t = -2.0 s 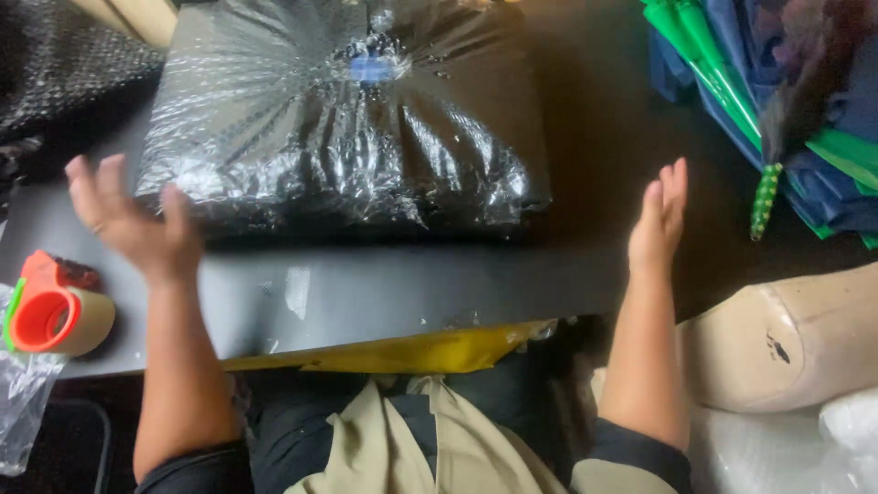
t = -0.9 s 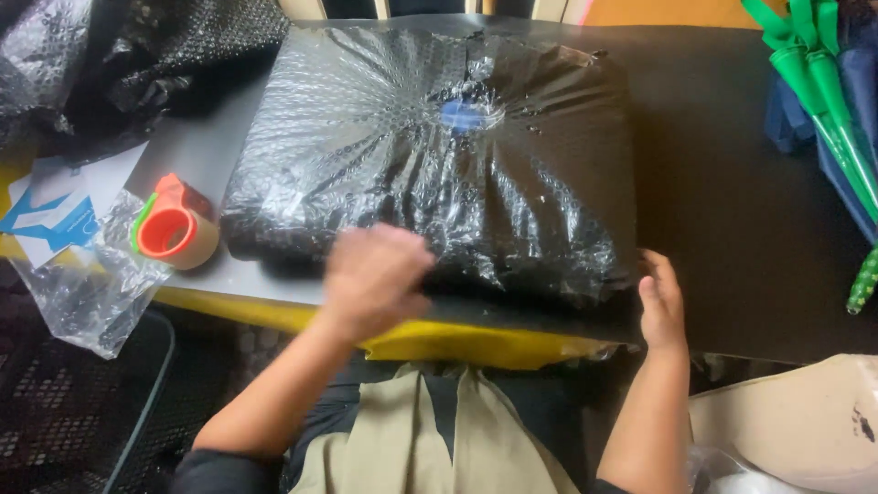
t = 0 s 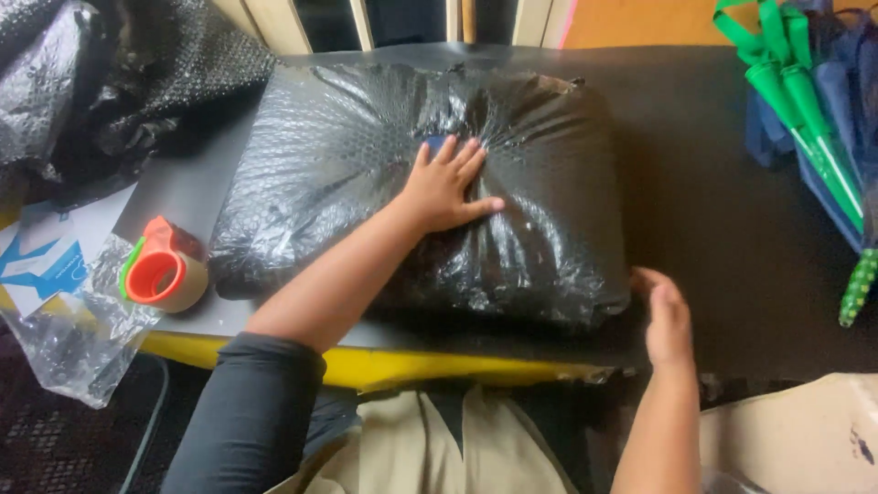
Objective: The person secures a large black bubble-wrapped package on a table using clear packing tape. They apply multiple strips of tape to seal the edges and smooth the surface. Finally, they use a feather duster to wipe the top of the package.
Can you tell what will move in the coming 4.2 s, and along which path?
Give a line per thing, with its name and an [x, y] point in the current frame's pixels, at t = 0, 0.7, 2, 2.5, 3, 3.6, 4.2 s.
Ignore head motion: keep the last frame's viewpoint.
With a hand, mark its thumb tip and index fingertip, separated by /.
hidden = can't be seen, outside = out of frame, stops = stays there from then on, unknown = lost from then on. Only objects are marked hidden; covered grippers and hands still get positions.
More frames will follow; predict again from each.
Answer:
feather duster with green handle: [868, 247] hidden [466, 81] [500, 81] [586, 99] [517, 127] [507, 229]
left hand: [507, 206]/[483, 149] [248, 235]/[222, 184] [272, 261]/[253, 230] [257, 265]/[242, 232] [248, 268]/[234, 235] stops
right hand: [665, 283]/[649, 268] [827, 292]/[850, 325] [588, 173]/[585, 143] [606, 189]/[606, 163] [692, 204]/[693, 186] [686, 223]/[671, 205] [721, 255]/[693, 245]

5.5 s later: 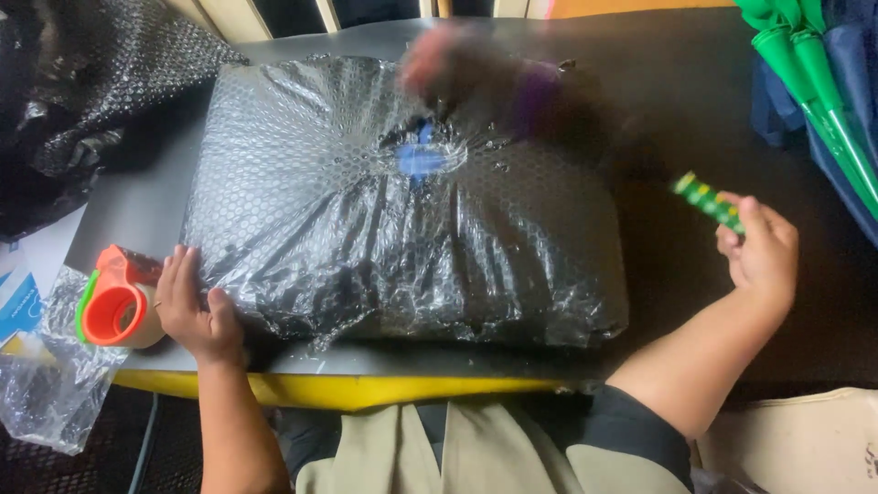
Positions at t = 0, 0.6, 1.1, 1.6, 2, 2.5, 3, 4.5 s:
black bubble-wrapped package: [405, 199] [400, 212] [407, 218] [402, 164] [395, 164] [379, 175] [371, 176] [370, 178]
feather duster with green handle: [569, 123] [652, 136] [652, 136] [652, 136] [585, 14] [276, 159] [303, 218] [470, 123]
left hand: [209, 289]/[195, 252] [175, 305]/[183, 276] unknown
right hand: [746, 197]/[727, 200] [635, 225]/[625, 226] [800, 251]/[813, 191] [681, 250]/[716, 222] [583, 192]/[608, 164] [422, 202]/[416, 174] [433, 215]/[424, 189] [581, 223]/[574, 192]

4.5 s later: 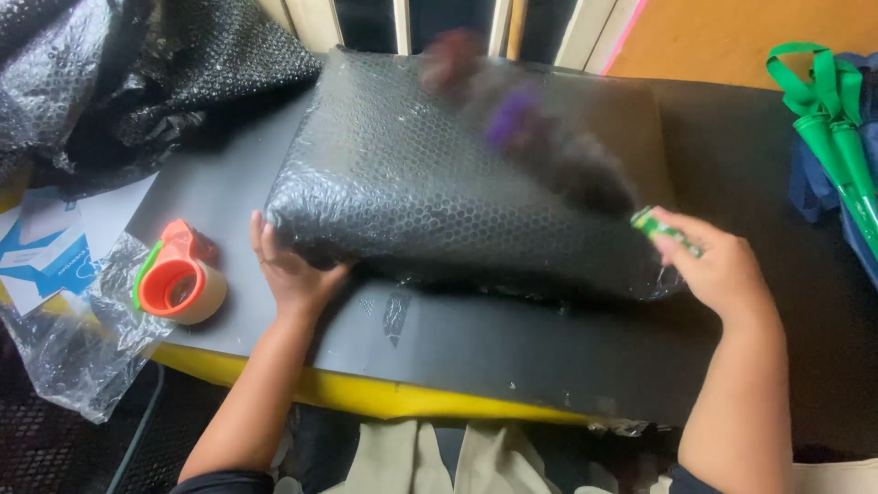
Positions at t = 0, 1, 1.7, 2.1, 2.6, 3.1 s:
black bubble-wrapped package: [473, 176] [475, 173] [478, 172] [490, 178] [355, 258] outside
feather duster with green handle: [551, 147] [705, 173] [584, 232] [733, 189] hidden hidden
left hand: [351, 255]/[269, 226] [344, 259]/[269, 224] [301, 241]/[260, 204] [320, 141]/[296, 147] [119, 424]/[59, 370] outside
right hand: [661, 247]/[654, 218] [745, 293]/[747, 266] [722, 330]/[720, 298] [724, 254]/[731, 238] unknown

